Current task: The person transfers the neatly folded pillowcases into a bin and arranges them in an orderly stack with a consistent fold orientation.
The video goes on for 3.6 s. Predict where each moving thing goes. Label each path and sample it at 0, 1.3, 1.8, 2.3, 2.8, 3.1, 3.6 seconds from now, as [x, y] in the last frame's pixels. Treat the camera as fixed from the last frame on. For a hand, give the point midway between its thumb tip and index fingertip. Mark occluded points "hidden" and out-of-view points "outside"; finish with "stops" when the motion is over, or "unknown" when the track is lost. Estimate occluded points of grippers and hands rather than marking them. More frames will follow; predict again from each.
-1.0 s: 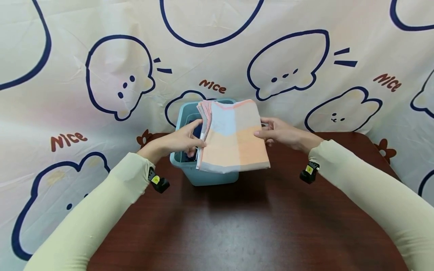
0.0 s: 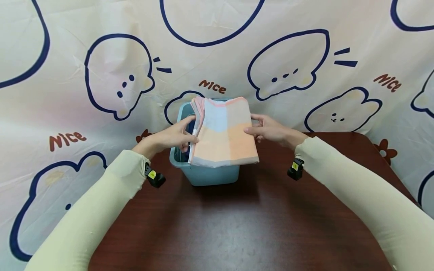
folded pastel plaid pillowcase: [223, 132] [211, 126] [210, 128] [209, 129] [210, 130] [210, 130] hidden
left hand: [195, 127] [185, 119] [186, 121] [185, 123] stops
right hand: [239, 122] [226, 113] [226, 116] [224, 118] stops

